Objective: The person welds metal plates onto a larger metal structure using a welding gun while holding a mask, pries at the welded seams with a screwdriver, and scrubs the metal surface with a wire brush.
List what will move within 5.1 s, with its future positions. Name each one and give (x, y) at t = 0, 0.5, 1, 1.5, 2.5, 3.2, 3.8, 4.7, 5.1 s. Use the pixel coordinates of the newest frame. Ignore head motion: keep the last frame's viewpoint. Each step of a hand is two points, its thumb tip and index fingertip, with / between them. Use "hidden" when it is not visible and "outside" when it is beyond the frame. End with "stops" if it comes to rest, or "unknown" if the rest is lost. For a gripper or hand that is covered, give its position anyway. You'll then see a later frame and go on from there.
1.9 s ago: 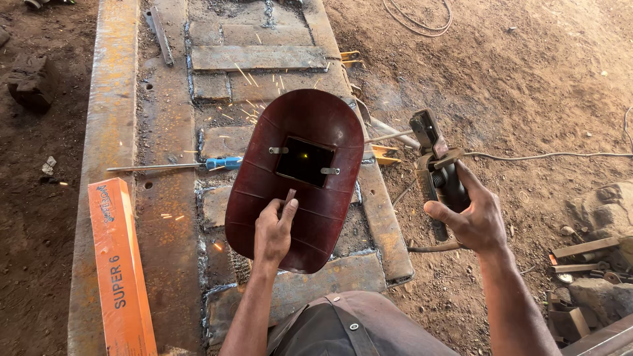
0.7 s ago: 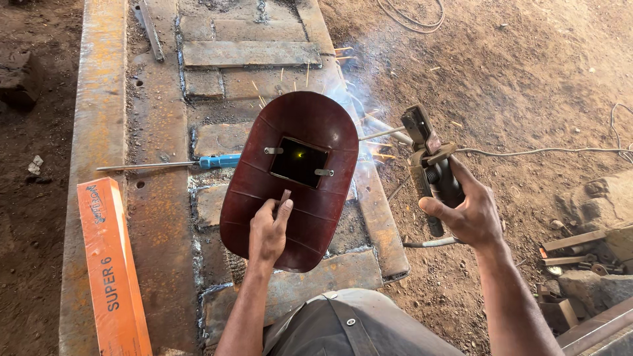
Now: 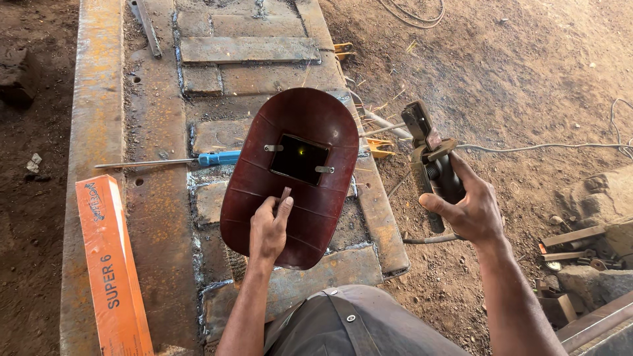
dark red welding mask: (290, 178) (290, 178) (290, 178) (290, 178) (288, 179) (288, 179) (196, 169) (170, 190) (185, 182)
black welding electrode holder with rod: (433, 162) (431, 162) (433, 162) (432, 161) (430, 162) (431, 160) (473, 151) (539, 144) (494, 115)
left hand: (290, 196)/(288, 208) (289, 197)/(289, 209) (290, 197)/(288, 211) (289, 198)/(288, 210) (287, 198)/(287, 211) (288, 198)/(288, 209) (213, 193)/(223, 206) (184, 214)/(196, 228) (200, 210)/(210, 224)
right hand: (427, 198)/(442, 155) (424, 198)/(437, 157) (426, 199)/(440, 155) (424, 198)/(437, 154) (422, 196)/(436, 153) (424, 197)/(438, 154) (461, 183)/(473, 148) (542, 157)/(535, 139) (494, 144)/(509, 110)

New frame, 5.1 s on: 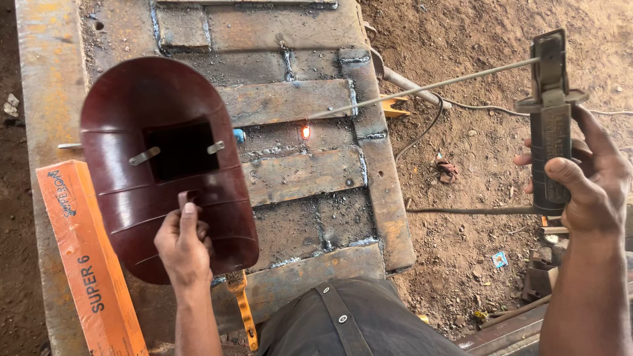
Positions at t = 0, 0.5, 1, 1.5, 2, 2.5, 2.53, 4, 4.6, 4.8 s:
dark red welding mask: (170, 171) (190, 160) (238, 158) (294, 176) (293, 177) (291, 179) (292, 179) (289, 177) stops
black welding electrode holder with rod: (551, 119) (532, 119) (512, 118) (508, 117) (504, 116) (497, 116) (496, 116) (486, 115) stops
left hand: (188, 204)/(201, 216) (205, 195)/(217, 208) (241, 193)/(248, 204) (284, 203)/(283, 210) (284, 203)/(283, 210) (283, 202)/(283, 210) (284, 202)/(283, 210) (282, 199)/(280, 206) stops
right hand: (544, 159)/(571, 111) (524, 160)/(550, 103) (503, 156)/(536, 103) (500, 162)/(535, 112) (495, 164)/(529, 112) (488, 166)/(523, 108) (488, 166)/(523, 109) (481, 164)/(510, 104) stops

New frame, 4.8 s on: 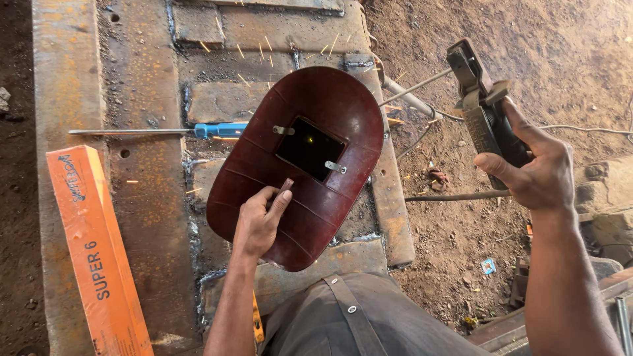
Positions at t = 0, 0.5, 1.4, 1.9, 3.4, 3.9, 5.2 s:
dark red welding mask: (296, 169) (295, 170) (294, 171) (294, 170) (240, 180) (200, 182) (296, 174)
black welding electrode holder with rod: (485, 114) (478, 112) (477, 111) (478, 113) (504, 146) (473, 152) (434, 135)
left hand: (289, 191)/(285, 202) (289, 192)/(285, 204) (287, 193)/(284, 204) (287, 193)/(284, 204) (247, 199)/(252, 215) (210, 206)/(225, 221) (292, 185)/(288, 201)
right hand: (480, 161)/(506, 106) (476, 157)/(501, 103) (473, 157)/(501, 106) (475, 157)/(500, 106) (490, 175)/(519, 130) (461, 188)/(493, 139) (421, 171)/(453, 122)

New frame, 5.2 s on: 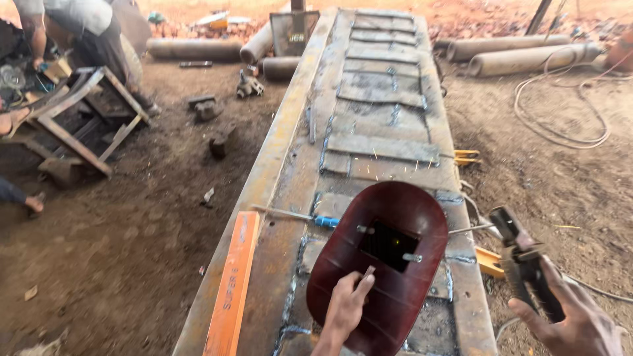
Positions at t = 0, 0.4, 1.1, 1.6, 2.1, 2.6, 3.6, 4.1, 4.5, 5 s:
dark red welding mask: (377, 267) (379, 273) (209, 287) (200, 285) stops
black welding electrode holder with rod: (527, 269) (537, 272) outside outside outside outside outside outside outside outside
blue-handled screwdriver: (302, 217) (302, 217) (302, 217) (302, 217) (302, 217) (302, 217) (325, 204) (459, 267) (427, 247) (440, 270)
left hand: (372, 275)/(366, 292) (373, 279)/(369, 295) (210, 304)/(214, 321) (206, 302)/(207, 316) (232, 282)/(217, 272) (337, 227)/(332, 209) (339, 212)/(338, 210) (478, 297)/(470, 307) (455, 279)/(451, 290) (477, 306)/(466, 312)
right hand: (513, 305)/(552, 261) (526, 301)/(563, 264) outside outside outside outside outside outside outside outside

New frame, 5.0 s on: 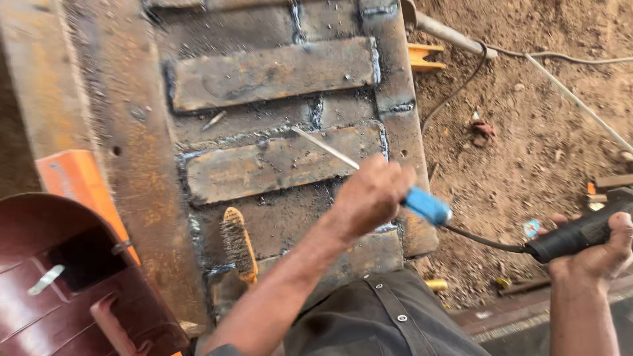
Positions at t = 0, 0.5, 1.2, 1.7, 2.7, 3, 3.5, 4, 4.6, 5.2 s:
dark red welding mask: (79, 282) (80, 272) (80, 260) (88, 276) (255, 182) (271, 184) (276, 185) stops
black welding electrode holder with rod: (593, 229) (578, 271) (594, 228) (523, 134) (468, 130) (471, 130) (472, 130) (470, 125) (469, 123) (474, 126)
blue-handled screwdriver: (376, 180) (162, 160) (146, 158) stops
left hand: (416, 179)/(405, 188) (200, 174)/(201, 152) (107, 264)/(93, 256) (131, 271)/(133, 277) (267, 185)/(260, 180) (282, 186)/(274, 181) (286, 187)/(278, 183) stops
right hand: (617, 222)/(595, 212) (607, 235)/(580, 234) (609, 194)/(600, 166) (510, 181)/(540, 108) (452, 174)/(492, 108) (459, 174)/(497, 105) (461, 176)/(499, 107) (459, 171)/(497, 107) (457, 169)/(497, 103) (460, 178)/(501, 108)

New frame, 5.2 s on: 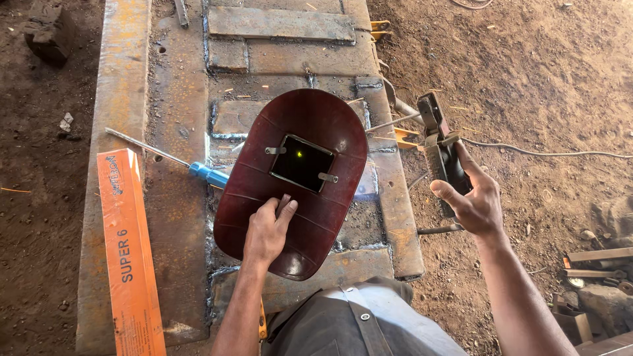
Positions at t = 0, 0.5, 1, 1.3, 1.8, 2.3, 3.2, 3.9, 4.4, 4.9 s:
dark red welding mask: (291, 184) (290, 183) (289, 183) (290, 183) (288, 182) (288, 181) (289, 179) (288, 176) (289, 176) (118, 193)
black welding electrode holder with rod: (442, 153) (439, 153) (441, 154) (439, 152) (439, 154) (436, 153) (435, 153) (435, 152) (435, 153) (504, 165)
left hand: (294, 200)/(285, 202) (293, 200)/(285, 202) (293, 198)/(284, 203) (293, 200)/(285, 202) (292, 199)/(284, 203) (292, 198)/(285, 203) (292, 197)/(283, 200) (291, 194)/(283, 196) (293, 194)/(285, 197) (150, 220)/(159, 231)
right hand: (436, 189)/(461, 145) (431, 186)/(457, 144) (432, 187)/(459, 145) (430, 185)/(457, 144) (433, 189)/(459, 148) (430, 186)/(455, 145) (430, 186)/(455, 144) (430, 187)/(456, 145) (431, 187)/(456, 145) (488, 183)/(509, 153)

